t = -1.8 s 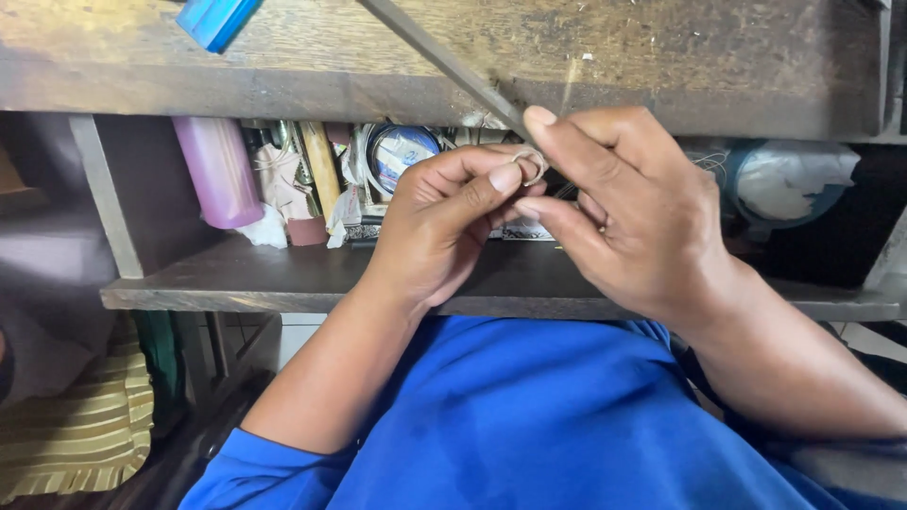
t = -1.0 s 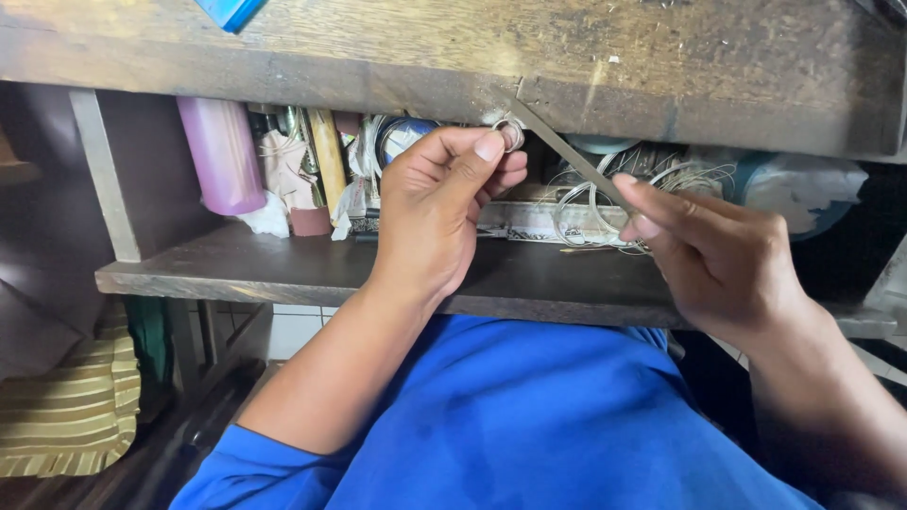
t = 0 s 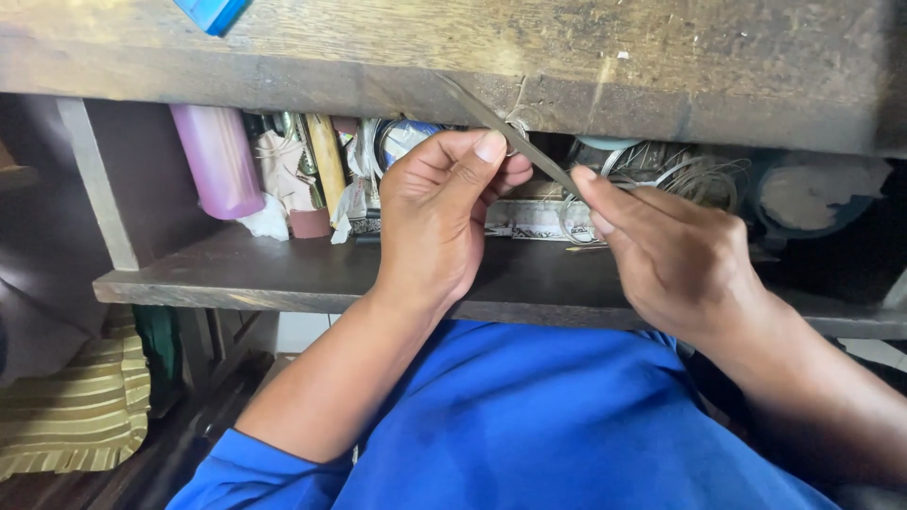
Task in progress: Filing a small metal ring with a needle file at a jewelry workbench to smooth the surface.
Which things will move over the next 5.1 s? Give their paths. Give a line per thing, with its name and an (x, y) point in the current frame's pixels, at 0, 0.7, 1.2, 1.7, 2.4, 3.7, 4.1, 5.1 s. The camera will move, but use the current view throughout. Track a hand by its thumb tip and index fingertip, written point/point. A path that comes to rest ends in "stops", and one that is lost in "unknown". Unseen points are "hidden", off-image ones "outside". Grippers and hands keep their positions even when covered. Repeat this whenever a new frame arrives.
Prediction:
metal file with wooden handle: (536, 156) (532, 142) (523, 124) (486, 113) (604, 186) (517, 125) (543, 153) (517, 114)
small metal ring: (507, 143) (512, 143) (513, 140) (552, 195) (509, 144) (508, 142) (510, 145) (559, 204)
left hand: (495, 142)/(503, 153) (496, 144)/(506, 152) (500, 144)/(507, 150) (529, 197)/(546, 194) (497, 152)/(505, 153) (498, 145)/(508, 153) (497, 146)/(507, 154) (539, 211)/(559, 209)
right hand: (600, 208)/(589, 174) (599, 194)/(584, 158) (594, 186)/(578, 147) (572, 201)/(559, 144) (661, 237)/(646, 196) (589, 188)/(570, 145) (612, 208)/(593, 173) (568, 209)/(585, 150)

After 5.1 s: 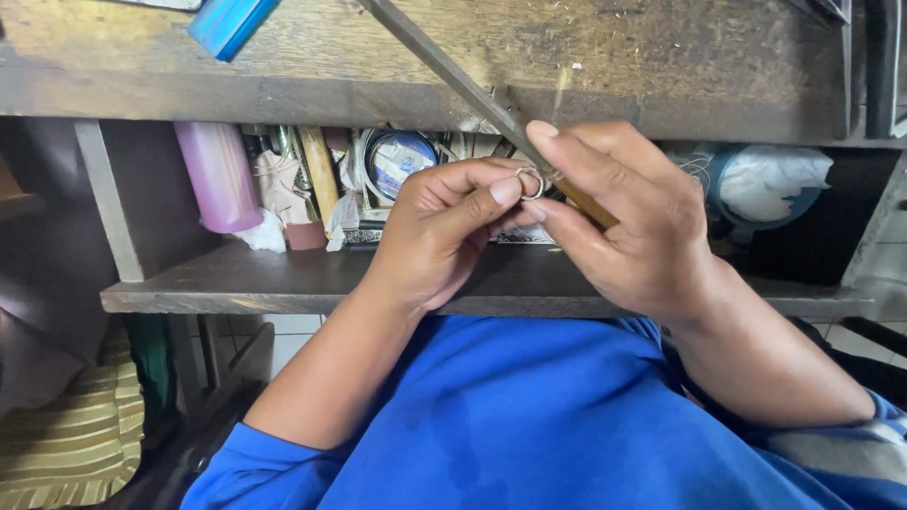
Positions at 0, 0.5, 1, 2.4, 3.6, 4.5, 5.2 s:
metal file with wooden handle: (486, 105) (512, 99) (561, 177) (512, 67) (552, 54) outside (621, 3)
small metal ring: (529, 183) (495, 154) (481, 140) (512, 165) hidden (596, 82) (591, 107)
left hand: (511, 190)/(529, 189) (483, 163)/(493, 162) (473, 145)/(483, 149) (508, 171)/(504, 182) (482, 99)/(470, 88) (591, 115)/(598, 29) (592, 124)/(617, 38)
right hand: (538, 190)/(545, 130) (555, 177)/(549, 118) (612, 218)/(593, 180) (609, 144)/(589, 89) (590, 144)/(596, 85) (645, 101)/(641, 29) (616, 126)/(639, 37)

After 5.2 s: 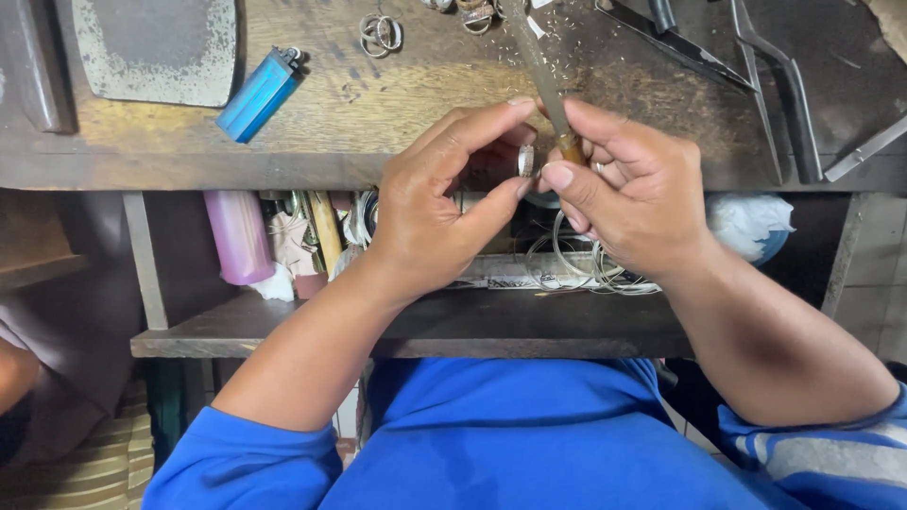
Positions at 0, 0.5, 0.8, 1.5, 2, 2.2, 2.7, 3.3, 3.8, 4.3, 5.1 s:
metal file with wooden handle: (544, 82) (541, 88) (559, 90) (555, 94) (554, 93) (553, 96) (545, 101) (556, 98) (552, 90) (547, 88) (561, 38)
small metal ring: (526, 160) (526, 167) (532, 168) (533, 170) (533, 173) (534, 174) (527, 170) (538, 174) (533, 184) (532, 184) (376, 17)
left hand: (527, 174)/(525, 109) (522, 171)/(527, 125) (539, 183)/(532, 141) (525, 174)/(527, 164) (537, 186)/(532, 170) (539, 186)/(536, 167) (518, 165)/(519, 158) (525, 175)/(522, 134) (531, 175)/(537, 164) (532, 173)/(535, 166) (357, 5)/outside
right hand: (555, 175)/(563, 106) (546, 185)/(566, 112) (539, 178)/(565, 105) (539, 172)/(560, 106) (544, 172)/(558, 105) (543, 173)/(558, 107) (536, 183)/(549, 120) (546, 179)/(564, 107) (560, 174)/(563, 106) (558, 179)/(570, 110) (580, 169)/(581, 94)

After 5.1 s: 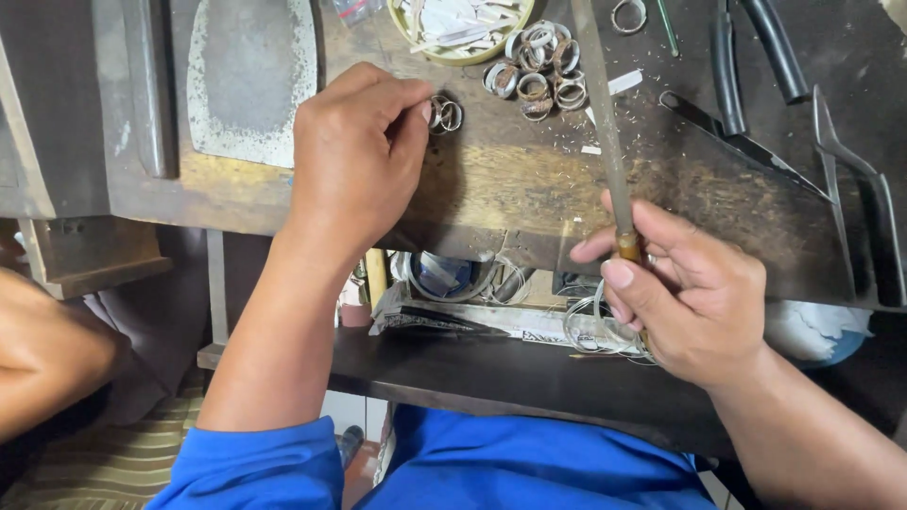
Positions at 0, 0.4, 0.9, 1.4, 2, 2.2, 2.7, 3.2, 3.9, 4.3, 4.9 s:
metal file with wooden handle: (609, 144) (612, 150) (596, 157) (593, 152) (523, 233) (540, 228) (550, 213) (534, 217) stops
small metal ring: hidden hidden (551, 106) (532, 257) (541, 310) (551, 309) (543, 295) stops
left hand: (416, 102)/(431, 87) (508, 132)/(511, 103) (536, 111)/(536, 112) (523, 268)/(511, 259) (527, 305)/(526, 288) (526, 305)/(540, 298) (531, 302)/(542, 311) (535, 289)/(560, 298) (534, 293)/(552, 309) (533, 291)/(545, 305) (530, 291)/(543, 291)
right hand: (616, 271)/(625, 201) (615, 272)/(628, 200) (614, 267)/(607, 213) (608, 264)/(616, 196) (551, 324)/(561, 262) (554, 320)/(575, 263) (559, 307)/(579, 249) (551, 305)/(571, 248) (546, 302)/(561, 244) stops

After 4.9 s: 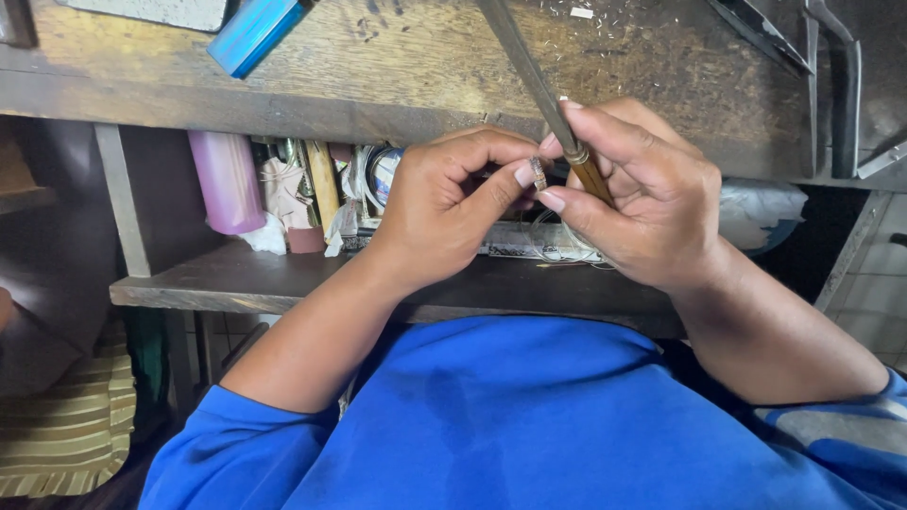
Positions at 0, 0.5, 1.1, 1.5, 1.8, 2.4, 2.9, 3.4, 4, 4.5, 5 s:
metal file with wooden handle: (539, 88) (560, 82) (549, 87) (522, 95) (537, 70) (567, 196) (529, 193) (514, 187) (488, 157) (494, 166) (511, 186)
small metal ring: (539, 174) (544, 166) (545, 173) (531, 176) (475, 171) (473, 162) (470, 162) (472, 163) (472, 160) (471, 161) (475, 167)
left hand: (533, 167)/(546, 169) (532, 173)/(535, 175) (529, 174)/(536, 191) (516, 189)/(532, 188) (469, 179)/(474, 180) (464, 168)/(472, 174) stops
right hand: (544, 189)/(571, 108) (555, 172)/(584, 101) (552, 187)/(585, 114) (526, 193)/(562, 115) (583, 158)/(585, 112) (616, 236)/(597, 200) (586, 226)/(563, 200) (574, 221)/(550, 196) (548, 202)/(530, 172) (551, 211)/(532, 180) (566, 229)/(537, 203)

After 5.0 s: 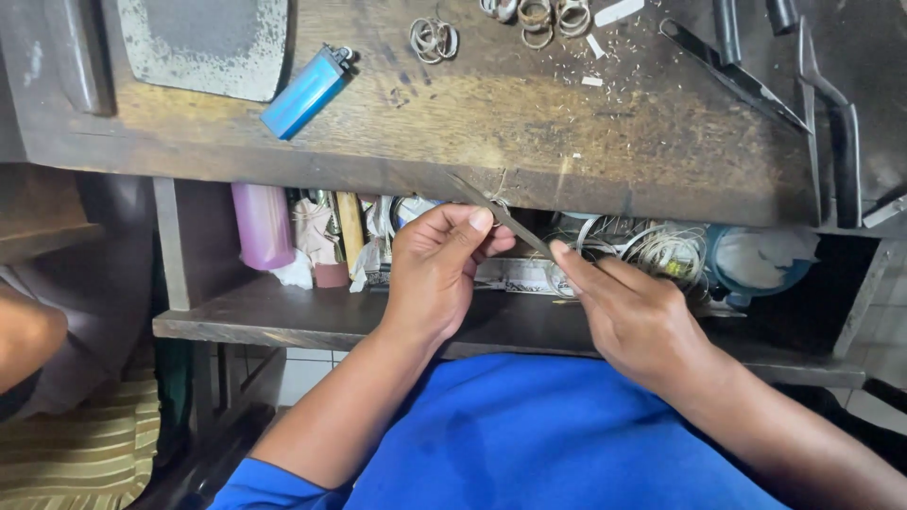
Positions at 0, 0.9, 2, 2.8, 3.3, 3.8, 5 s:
metal file with wooden handle: (527, 235) (510, 208) (555, 231) (505, 211) (502, 200) (500, 201) (474, 197)
small metal ring: (493, 217) (519, 246) (495, 213) (490, 213) (492, 210) (492, 210) (522, 245)
left hand: (484, 216)/(490, 218) (509, 244)/(515, 255) (481, 220)/(490, 222) (479, 215)/(491, 219) (479, 212)/(492, 213) (480, 212)/(492, 216) (510, 248)/(518, 251)
right hand: (579, 275)/(552, 251) (577, 266)/(547, 233) (598, 274)/(586, 240) (561, 249)/(543, 222) (558, 241)/(543, 212) (556, 246)/(538, 215) (536, 253)/(521, 214)

